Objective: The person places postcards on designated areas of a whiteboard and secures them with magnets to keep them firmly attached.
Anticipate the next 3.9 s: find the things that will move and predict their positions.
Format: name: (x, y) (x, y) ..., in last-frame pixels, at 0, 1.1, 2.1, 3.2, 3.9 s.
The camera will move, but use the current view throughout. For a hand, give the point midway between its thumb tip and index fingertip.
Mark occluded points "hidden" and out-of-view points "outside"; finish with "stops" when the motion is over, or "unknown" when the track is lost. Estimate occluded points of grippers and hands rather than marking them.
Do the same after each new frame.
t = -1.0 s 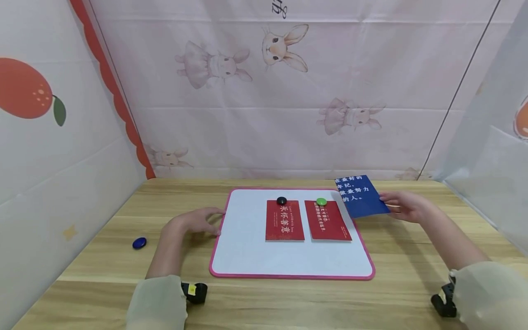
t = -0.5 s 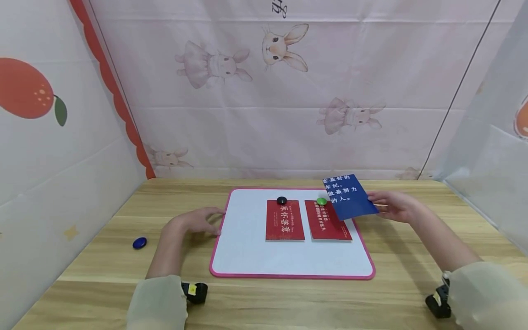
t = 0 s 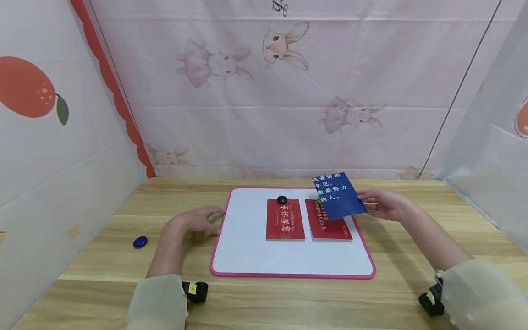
blue postcard with white text: (339, 195) (317, 195) (299, 193) (277, 195) (264, 199)
right hand: (353, 195) (332, 194) (313, 192) (292, 193) (277, 195)

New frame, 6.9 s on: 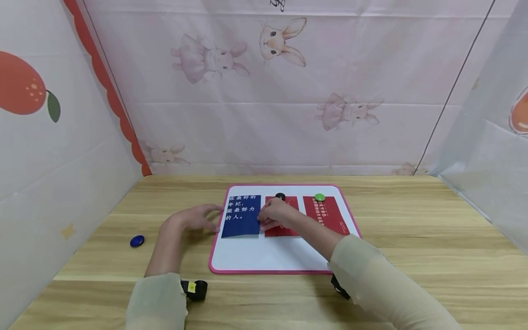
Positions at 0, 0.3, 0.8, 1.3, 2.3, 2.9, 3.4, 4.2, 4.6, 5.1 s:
right hand: (255, 215) (255, 213) (255, 213) (257, 207) (316, 216) (341, 226) (348, 225) (350, 229) (349, 229) unknown

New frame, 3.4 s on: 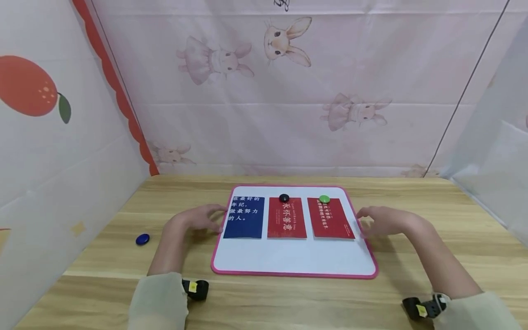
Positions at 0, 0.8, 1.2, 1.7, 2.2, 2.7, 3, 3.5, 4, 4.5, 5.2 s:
round blue magnet: (143, 239) (143, 239) (143, 239) (143, 239) (144, 238) (144, 238) (145, 238) (152, 229) (172, 218) (192, 208) (210, 200)
left hand: (223, 218) (224, 211) (217, 202) (178, 212) (144, 239) (142, 242) (143, 240) (152, 232) (171, 222) (190, 211) (211, 203)

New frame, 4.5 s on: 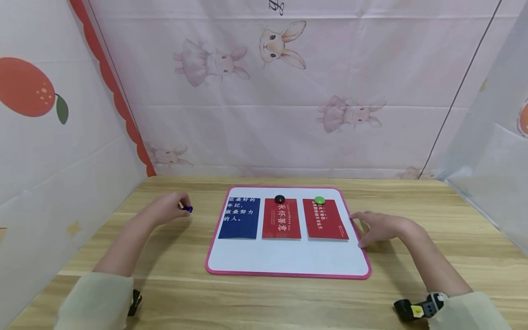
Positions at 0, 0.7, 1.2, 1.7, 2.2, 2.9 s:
round blue magnet: (187, 208) (206, 201) (222, 195) (229, 193) (238, 194) (242, 195)
left hand: (186, 212) (206, 204) (222, 199) (229, 196) (237, 196) (240, 199)

